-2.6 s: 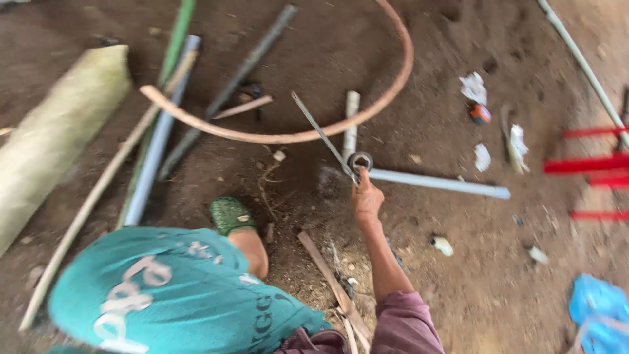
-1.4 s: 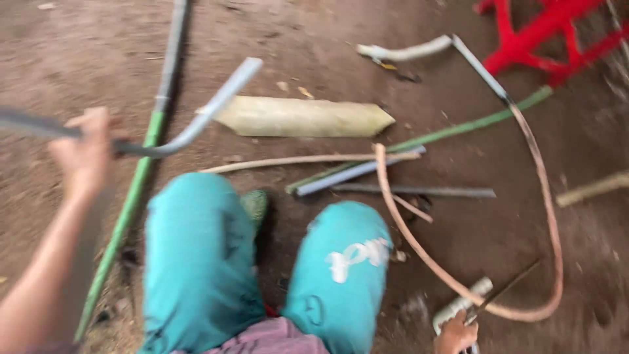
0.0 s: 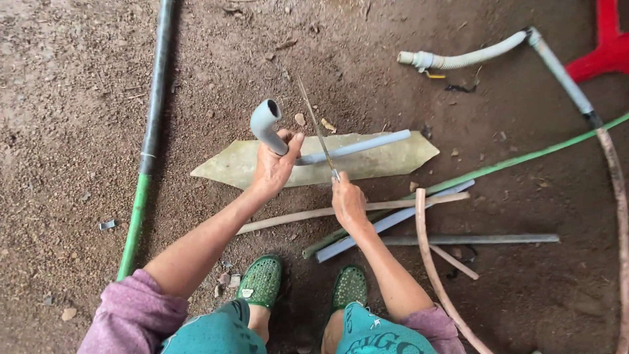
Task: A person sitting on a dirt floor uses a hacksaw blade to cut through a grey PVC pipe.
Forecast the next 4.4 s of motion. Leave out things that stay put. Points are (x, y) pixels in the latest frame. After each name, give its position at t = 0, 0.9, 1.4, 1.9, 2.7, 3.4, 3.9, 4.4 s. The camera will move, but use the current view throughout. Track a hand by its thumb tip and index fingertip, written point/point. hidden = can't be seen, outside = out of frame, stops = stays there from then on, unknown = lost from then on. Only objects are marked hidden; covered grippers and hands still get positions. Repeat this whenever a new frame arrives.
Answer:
hacksaw blade: (317, 130) (304, 128) (304, 129) (308, 135) (303, 133) (303, 129) (315, 137) (308, 141)
left hand: (303, 134)/(303, 150) (301, 131)/(306, 138) (301, 135)/(307, 139) (300, 135)/(304, 138) (301, 137)/(307, 140) (311, 147)/(314, 147) (305, 151)/(311, 144) (304, 143)/(310, 142)
right hand: (335, 178)/(336, 184) (321, 180)/(319, 188) (321, 185)/(320, 185) (320, 186)/(320, 190) (316, 186)/(319, 190) (315, 180)/(316, 183) (328, 185)/(324, 189) (319, 191)/(318, 192)

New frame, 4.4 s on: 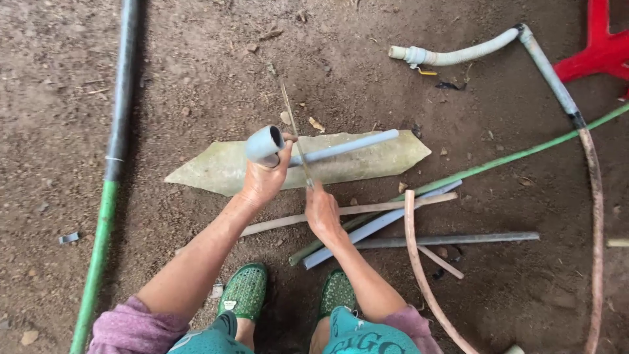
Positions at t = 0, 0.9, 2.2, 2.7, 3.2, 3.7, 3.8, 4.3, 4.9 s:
bent grey PVC pipe: (293, 161) (291, 158) (289, 158) (289, 158) (289, 160) (290, 157) (292, 155) (293, 153) (290, 148)
hacksaw blade: (296, 136) (297, 140) (310, 135) (301, 148) (300, 149) (295, 140) (294, 129) (301, 146) (296, 139)
left hand: (292, 143)/(298, 142) (288, 140)/(293, 137) (285, 138)/(292, 137) (287, 134)/(294, 133) (287, 134)/(295, 134) (289, 135)/(295, 133) (290, 135)/(295, 133) (292, 131)/(296, 134) (288, 129)/(288, 140)
right hand: (308, 190)/(307, 190) (303, 186)/(307, 190) (319, 192)/(318, 196) (314, 200)/(313, 206) (316, 201)/(315, 207) (308, 192)/(309, 191) (306, 187)/(311, 182) (309, 191)/(312, 191) (308, 184)/(307, 190)

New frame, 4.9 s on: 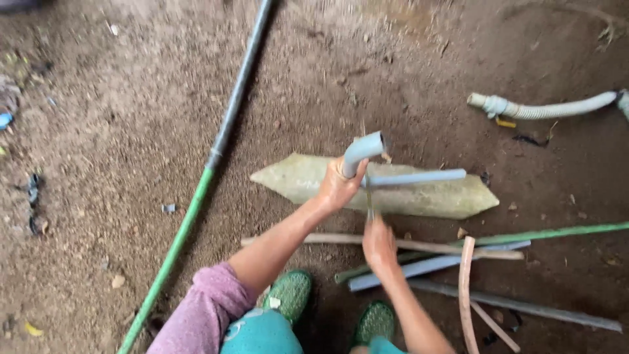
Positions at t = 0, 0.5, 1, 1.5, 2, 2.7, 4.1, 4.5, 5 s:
left hand: (365, 164)/(364, 174) (365, 168)/(363, 180) (370, 165)/(365, 177) (367, 164)/(370, 166) (366, 165)/(369, 162) (366, 165)/(369, 164) stops
right hand: (370, 220)/(368, 226) (370, 229)/(367, 232) (366, 214)/(364, 222) (367, 232)/(369, 234) (369, 226)/(368, 232) (368, 229)/(369, 234) (365, 228)/(368, 232) (368, 227)/(366, 230) (368, 234)/(366, 241)

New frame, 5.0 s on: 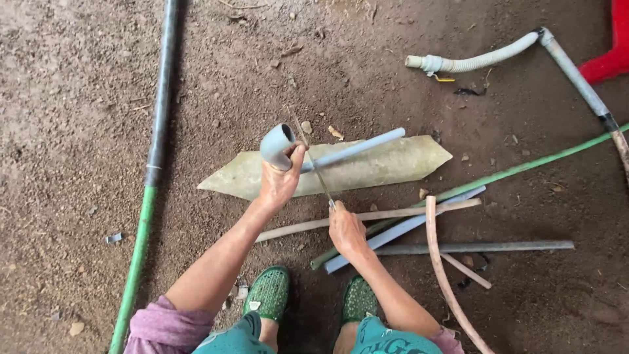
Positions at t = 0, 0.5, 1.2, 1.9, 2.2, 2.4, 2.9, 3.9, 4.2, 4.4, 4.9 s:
bent grey PVC pipe: (304, 167) (303, 170) (288, 185) (288, 185) (292, 189) (286, 194) (297, 202) (298, 199) (301, 191) (299, 180) (303, 165)
hacksaw blade: (311, 157) (313, 156) (346, 141) (345, 142) (346, 148) (336, 155) (315, 144) (306, 127) (306, 123) (300, 121) (314, 132)
left hand: (303, 145)/(309, 146) (299, 147)/(306, 147) (281, 155)/(291, 156) (301, 203)/(291, 182) (287, 216)/(299, 192) (284, 211)/(289, 206) (301, 226)/(298, 227) (290, 203)/(299, 204) (288, 200)/(292, 186) (301, 209)/(306, 183) (299, 129)/(301, 153)
right hand: (331, 209)/(331, 216) (324, 205)/(327, 210) (355, 205)/(347, 212) (362, 213)/(353, 222) (359, 213)/(351, 221) (349, 209)/(341, 216) (329, 199)/(327, 205) (336, 178)/(335, 166) (328, 173)/(328, 166) (325, 171)/(325, 166) (335, 185)/(333, 183)

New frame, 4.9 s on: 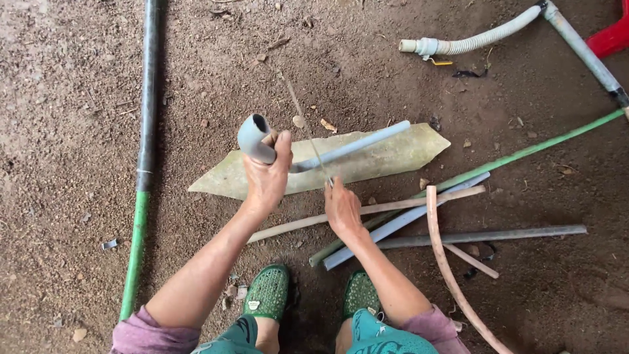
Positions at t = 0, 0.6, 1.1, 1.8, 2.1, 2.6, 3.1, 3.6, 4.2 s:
bent grey PVC pipe: (294, 167) (303, 166) (300, 168) (299, 167) (300, 173) (294, 189) (281, 182) (292, 176) (300, 173)
hacksaw blade: (308, 130) (305, 139) (312, 150) (315, 156) (308, 139) (351, 153) (352, 156) (328, 169) (321, 179)
left hand: (289, 130)/(292, 154) (306, 133)/(304, 142) (294, 128)/(303, 144) (293, 129)/(302, 144) (296, 132)/(304, 147) (284, 143)/(293, 158) (257, 143)/(271, 156) (282, 145)/(291, 151) (303, 145)/(305, 144)
right hand: (330, 183)/(329, 182) (327, 191)/(325, 194) (329, 198)/(331, 205) (323, 209)/(333, 206) (325, 200)/(330, 200) (365, 215)/(358, 223) (371, 223)/(361, 235) (349, 225)/(345, 231) (338, 225)/(339, 222)

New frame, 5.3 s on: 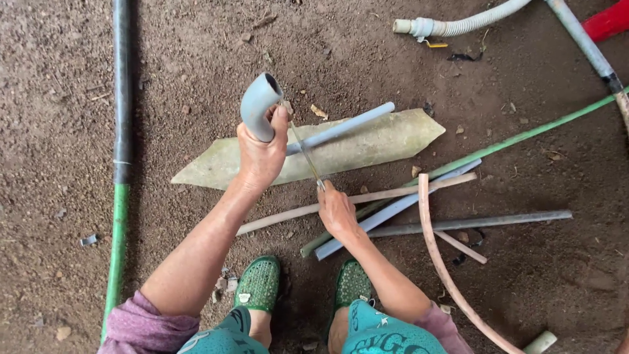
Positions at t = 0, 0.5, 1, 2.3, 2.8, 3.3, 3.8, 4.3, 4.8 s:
hacksaw blade: (300, 141) (302, 143) (298, 131) (302, 139) (310, 159) (315, 164) (314, 161) (308, 152) (308, 152)
left hand: (282, 106)/(293, 122) (266, 101)/(279, 116) stops
right hand: (322, 192)/(321, 198) (326, 193)/(324, 196) (321, 188)/(322, 190) (326, 193)/(328, 192) (330, 207)/(332, 213) (335, 211)/(335, 217) (336, 212)/(336, 223) (331, 206)/(332, 212) (333, 203)/(332, 212)

